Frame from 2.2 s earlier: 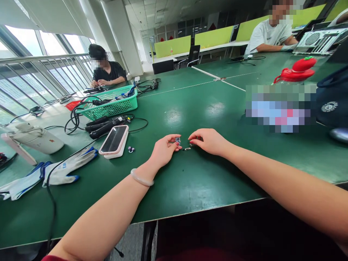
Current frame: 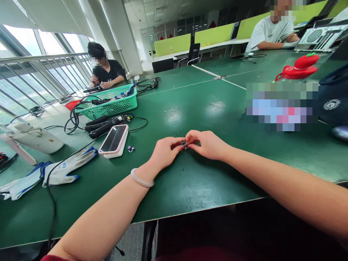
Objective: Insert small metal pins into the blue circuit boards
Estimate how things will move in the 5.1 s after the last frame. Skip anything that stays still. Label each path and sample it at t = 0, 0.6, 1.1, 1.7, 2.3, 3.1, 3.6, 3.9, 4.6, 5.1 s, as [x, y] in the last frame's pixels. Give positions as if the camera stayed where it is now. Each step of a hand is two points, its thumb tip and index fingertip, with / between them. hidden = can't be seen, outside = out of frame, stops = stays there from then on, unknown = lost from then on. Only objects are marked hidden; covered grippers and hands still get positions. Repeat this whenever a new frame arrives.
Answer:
left hand: [183, 147]/[188, 141] [183, 147]/[188, 141] [183, 148]/[185, 140] [180, 146]/[182, 138] [183, 149]/[181, 143] [187, 152]/[182, 146] [188, 154]/[182, 149] [187, 154]/[182, 149] [186, 151]/[179, 146] [183, 147]/[176, 143]
right hand: [190, 146]/[188, 144] [190, 145]/[187, 143] [190, 143]/[189, 143] [192, 145]/[192, 149] [193, 145]/[194, 149] [187, 146]/[186, 149] [186, 147]/[186, 149] [186, 148]/[185, 150] [190, 143]/[185, 146] [185, 147]/[185, 150]

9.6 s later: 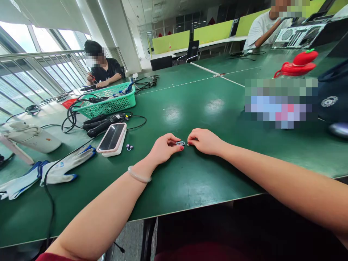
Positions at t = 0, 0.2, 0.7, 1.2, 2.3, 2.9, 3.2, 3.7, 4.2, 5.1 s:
small metal pin: [189, 146] [189, 146] [189, 146] [185, 140] hidden hidden hidden hidden hidden hidden
left hand: [184, 148]/[179, 143] [184, 149]/[180, 143] [184, 149]/[179, 144] [185, 151]/[178, 145] [184, 144]/[181, 139] [151, 137]/[154, 134] [152, 138]/[153, 136] [159, 133]/[163, 132] [178, 137]/[183, 136] [181, 144]/[183, 135]
right hand: [189, 141]/[190, 145] [188, 140]/[188, 144] [194, 141]/[193, 142] [191, 137]/[189, 141] [182, 146]/[184, 143] [186, 139]/[188, 140] [187, 139]/[188, 141] [184, 145]/[184, 142] [184, 147]/[183, 146] [187, 142]/[186, 140]

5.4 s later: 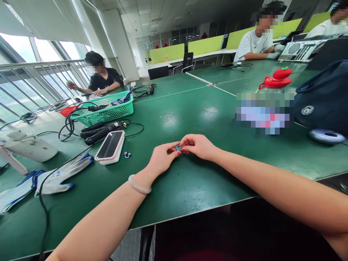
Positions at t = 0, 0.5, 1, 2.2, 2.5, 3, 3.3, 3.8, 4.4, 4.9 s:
left hand: [180, 152]/[182, 144] [180, 152]/[183, 144] [182, 152]/[181, 144] [176, 152]/[178, 144] [174, 149]/[175, 143] [178, 152]/[174, 147] [178, 154]/[173, 149] [179, 154]/[173, 150] [182, 158]/[175, 153] [180, 158]/[175, 153]
right hand: [182, 150]/[182, 147] [180, 148]/[180, 147] [181, 146]/[178, 145] [182, 146]/[178, 140] [183, 150]/[182, 150] [183, 147]/[183, 150] [185, 148]/[185, 151] [185, 149]/[187, 151] [183, 148]/[183, 151] [186, 148]/[186, 150]

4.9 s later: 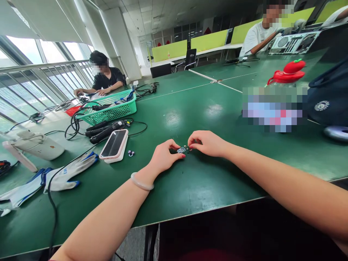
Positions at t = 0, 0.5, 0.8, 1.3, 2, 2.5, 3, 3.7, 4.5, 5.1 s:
right hand: [190, 147]/[190, 148] [190, 147]/[191, 151] [189, 151]/[191, 152] [189, 148]/[189, 152] [185, 151]/[183, 155] [191, 163]/[190, 164] [187, 148]/[186, 150] [185, 149]/[185, 150] [188, 147]/[190, 151] [185, 153]/[187, 153]

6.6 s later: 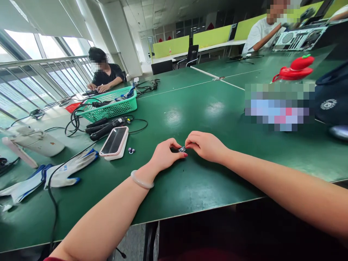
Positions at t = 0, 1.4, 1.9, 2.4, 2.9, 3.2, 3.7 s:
left hand: [187, 155]/[179, 151] [150, 143]/[152, 141] [156, 140]/[159, 138] [172, 136]/[175, 135] [171, 134]/[174, 134] [182, 134]/[184, 133] [176, 137]/[180, 135]

